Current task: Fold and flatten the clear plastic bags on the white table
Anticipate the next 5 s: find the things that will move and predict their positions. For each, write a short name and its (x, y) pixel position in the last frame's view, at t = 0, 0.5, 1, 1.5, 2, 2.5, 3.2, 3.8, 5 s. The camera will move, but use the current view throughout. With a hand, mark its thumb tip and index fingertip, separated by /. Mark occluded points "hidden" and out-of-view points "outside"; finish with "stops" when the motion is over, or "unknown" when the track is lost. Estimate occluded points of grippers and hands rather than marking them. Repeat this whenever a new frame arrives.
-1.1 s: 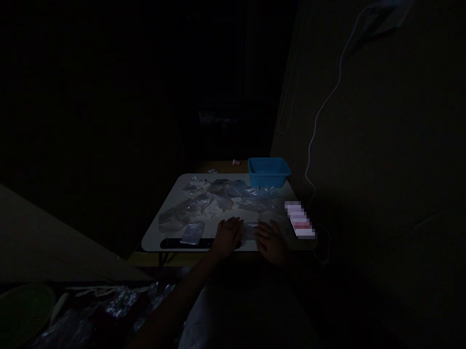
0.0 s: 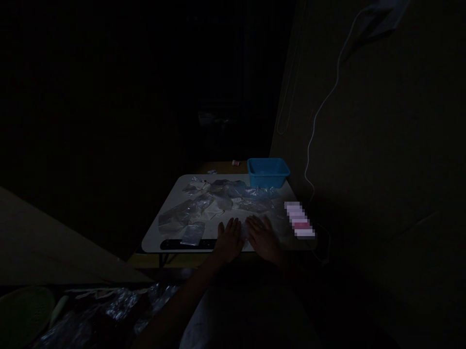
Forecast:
small clear plastic bag: (245, 233) (251, 231) (251, 231) (244, 233) (249, 232) (247, 232) (250, 232) (248, 215) (248, 230)
left hand: (243, 238)/(242, 223) (241, 234)/(242, 223) (242, 239)/(243, 227) (242, 241)/(243, 227) (244, 241)/(244, 227) (243, 241)/(243, 227) (244, 243)/(244, 222) (241, 214)/(244, 218) (244, 237)/(245, 222)
right hand: (252, 233)/(246, 222) (262, 233)/(257, 223) (264, 233)/(259, 226) (242, 237)/(240, 224) (253, 233)/(253, 220) (248, 239)/(247, 224) (252, 230)/(247, 226) (256, 216)/(252, 216) (248, 238)/(250, 224)

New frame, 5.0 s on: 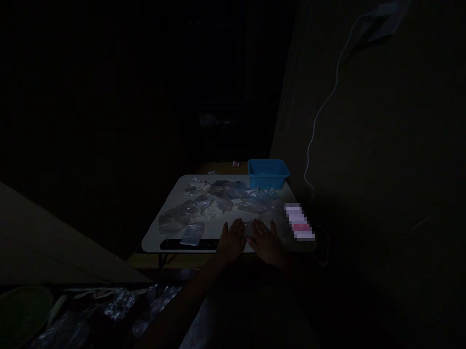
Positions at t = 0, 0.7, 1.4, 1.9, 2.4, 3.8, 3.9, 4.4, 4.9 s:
left hand: (243, 237)/(245, 223) (245, 237)/(245, 223) (244, 238)/(245, 223) (244, 238)/(245, 223) (245, 236)/(244, 223) (244, 225)/(242, 226) (243, 224)/(242, 226) (236, 226)/(239, 220) (242, 237)/(244, 224)
right hand: (247, 238)/(249, 224) (248, 236)/(250, 223) (242, 238)/(242, 224) (243, 238)/(243, 224) (251, 237)/(246, 225) (254, 218)/(250, 210) (254, 220)/(250, 211) (256, 224)/(250, 214) (247, 234)/(243, 223)

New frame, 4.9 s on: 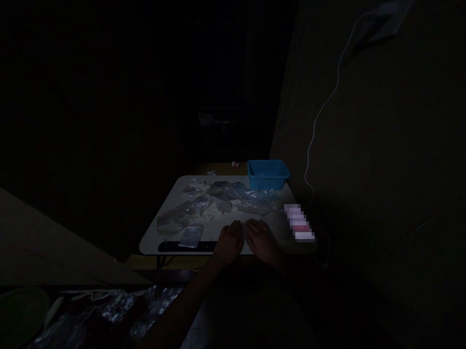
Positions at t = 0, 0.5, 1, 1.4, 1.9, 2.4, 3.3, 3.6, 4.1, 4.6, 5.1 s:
right hand: (247, 235)/(243, 225) (252, 239)/(251, 221) (260, 232)/(255, 221) (257, 231)/(251, 221) (244, 234)/(241, 222) (249, 234)/(248, 221) (244, 236)/(244, 222) unknown

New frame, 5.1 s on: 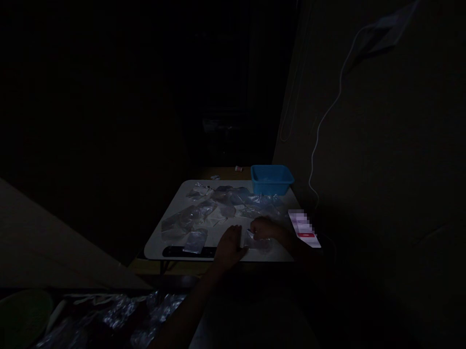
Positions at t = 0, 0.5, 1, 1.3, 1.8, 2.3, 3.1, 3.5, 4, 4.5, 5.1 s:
small clear plastic bag: (255, 240) (250, 246) (245, 247) (239, 240) (242, 230) (250, 227) (250, 234) stops
left hand: (246, 247)/(241, 227) (240, 238)/(242, 240) (235, 234)/(235, 240) (229, 232)/(230, 235) (234, 225)/(235, 222) (240, 229)/(241, 217) (242, 235)/(247, 227) (243, 240)/(246, 229) (247, 244)/(246, 229) stops
right hand: (257, 238)/(253, 236) (247, 237)/(242, 233) (238, 233)/(237, 236) (242, 233)/(242, 236) (248, 226)/(247, 230) (261, 234)/(255, 233) (259, 241)/(255, 239) (255, 241)/(250, 228) (249, 246)/(248, 232) stops

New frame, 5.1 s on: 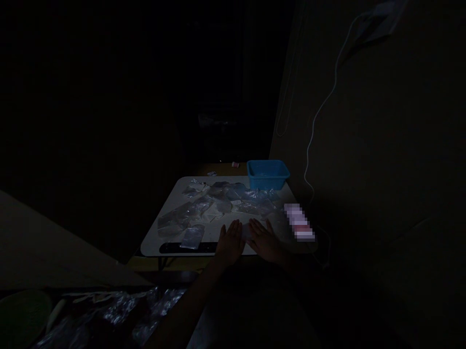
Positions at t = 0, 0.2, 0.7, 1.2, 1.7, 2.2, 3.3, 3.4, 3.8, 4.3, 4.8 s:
left hand: (243, 238)/(243, 224) (244, 238)/(243, 224) (244, 238)/(243, 224) (233, 228)/(235, 222) (241, 234)/(243, 223) (241, 234)/(240, 221) (241, 239)/(244, 226) stops

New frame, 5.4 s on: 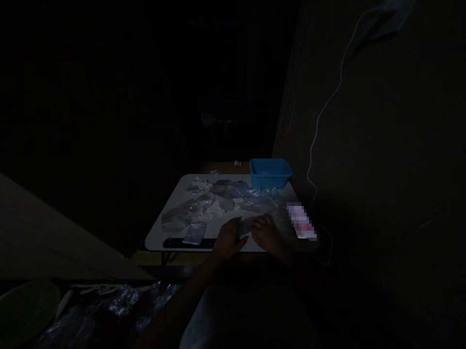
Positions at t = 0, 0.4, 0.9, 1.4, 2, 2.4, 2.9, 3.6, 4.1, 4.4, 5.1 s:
left hand: (246, 237)/(244, 224) (236, 227)/(240, 226) (234, 224)/(237, 219) (242, 228)/(246, 217) (240, 229)/(243, 218) (238, 222)/(241, 217) (240, 228)/(243, 217) stops
right hand: (252, 232)/(249, 232) (251, 227)/(246, 224) (257, 223)/(252, 217) (250, 227)/(246, 217) (243, 231)/(243, 218) (243, 231)/(244, 218) (244, 231)/(244, 218) (243, 233)/(242, 220) (248, 229)/(249, 217) (243, 234)/(243, 221) (243, 230)/(243, 218)

